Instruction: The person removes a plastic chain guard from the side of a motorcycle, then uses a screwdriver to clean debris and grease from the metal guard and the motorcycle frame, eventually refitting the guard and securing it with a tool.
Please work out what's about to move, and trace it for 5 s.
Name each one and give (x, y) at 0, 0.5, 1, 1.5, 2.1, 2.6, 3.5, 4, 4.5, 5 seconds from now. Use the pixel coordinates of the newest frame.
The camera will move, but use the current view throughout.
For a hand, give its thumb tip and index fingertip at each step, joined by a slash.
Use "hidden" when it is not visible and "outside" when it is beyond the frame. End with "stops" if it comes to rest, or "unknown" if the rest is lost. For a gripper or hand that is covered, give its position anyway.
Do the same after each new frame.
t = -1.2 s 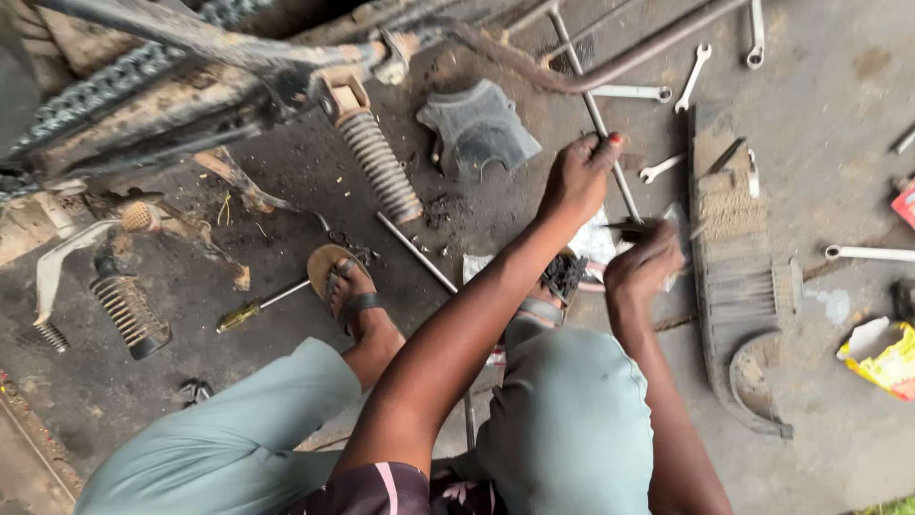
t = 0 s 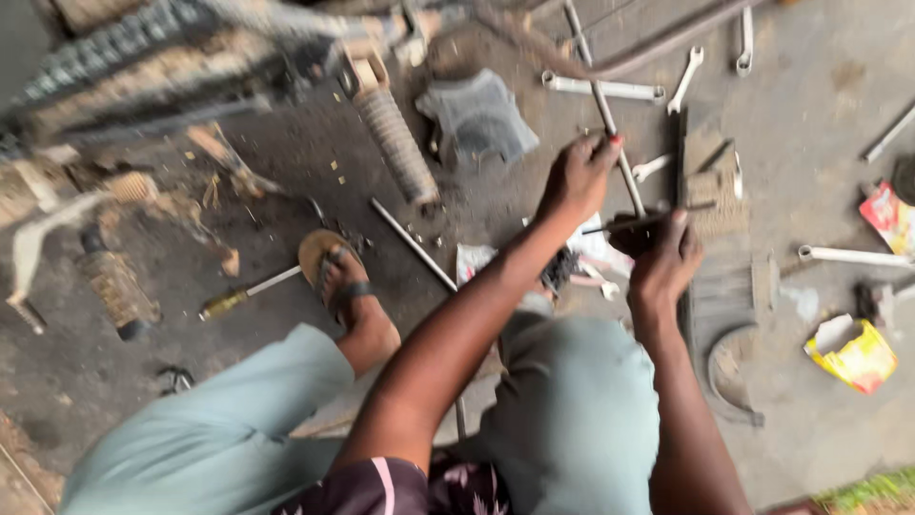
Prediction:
long steel T-handle socket wrench: (605, 114) (607, 118) (594, 112) (619, 131) (603, 121) (591, 113) (373, 285) (378, 218) (401, 213) (467, 181)
left hand: (616, 150)/(611, 166) (625, 150)/(619, 160) (620, 150)/(621, 159) (637, 162)/(628, 172) (624, 147)/(607, 161) (509, 185)/(512, 188) (325, 198)/(328, 209) (351, 126)/(337, 92) (385, 135)/(375, 88) (469, 145)/(478, 148)
right hand: (678, 220)/(650, 225) (616, 201)/(652, 194) (632, 228)/(675, 211) (611, 211)/(641, 190) (620, 263)/(649, 250) (639, 203)/(583, 203) (419, 383)/(435, 353) (403, 345)/(412, 305) (408, 328)/(416, 296) (504, 278)/(483, 269)

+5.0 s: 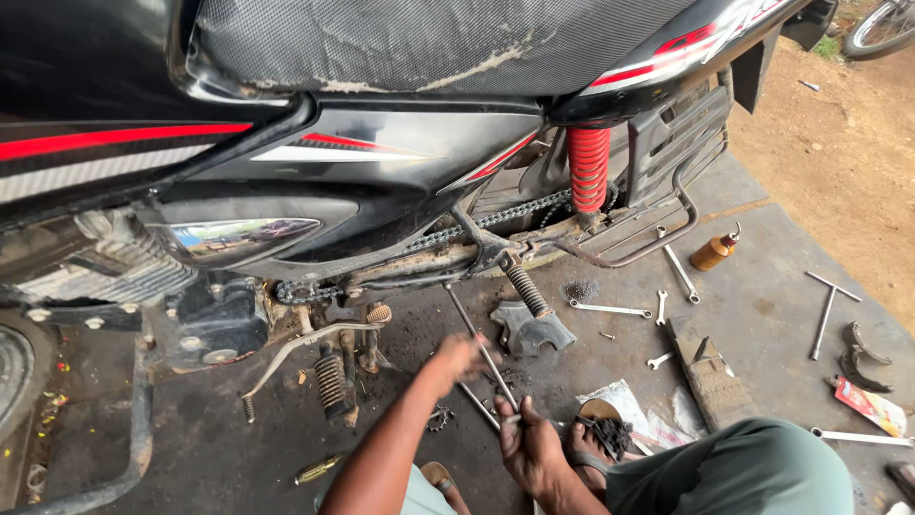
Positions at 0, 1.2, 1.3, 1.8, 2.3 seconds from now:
long steel T-handle socket wrench: (485, 353) (433, 375) (428, 378) (424, 376) (476, 343)
left hand: (479, 336)/(483, 340) (434, 366)/(438, 370) (432, 367)/(437, 371) (429, 363)/(434, 370) (418, 345)/(405, 343)
right hand: (527, 407)/(512, 411) (473, 454)/(491, 437) (460, 451)/(481, 426) (462, 410)/(456, 424) (516, 338)/(514, 349)

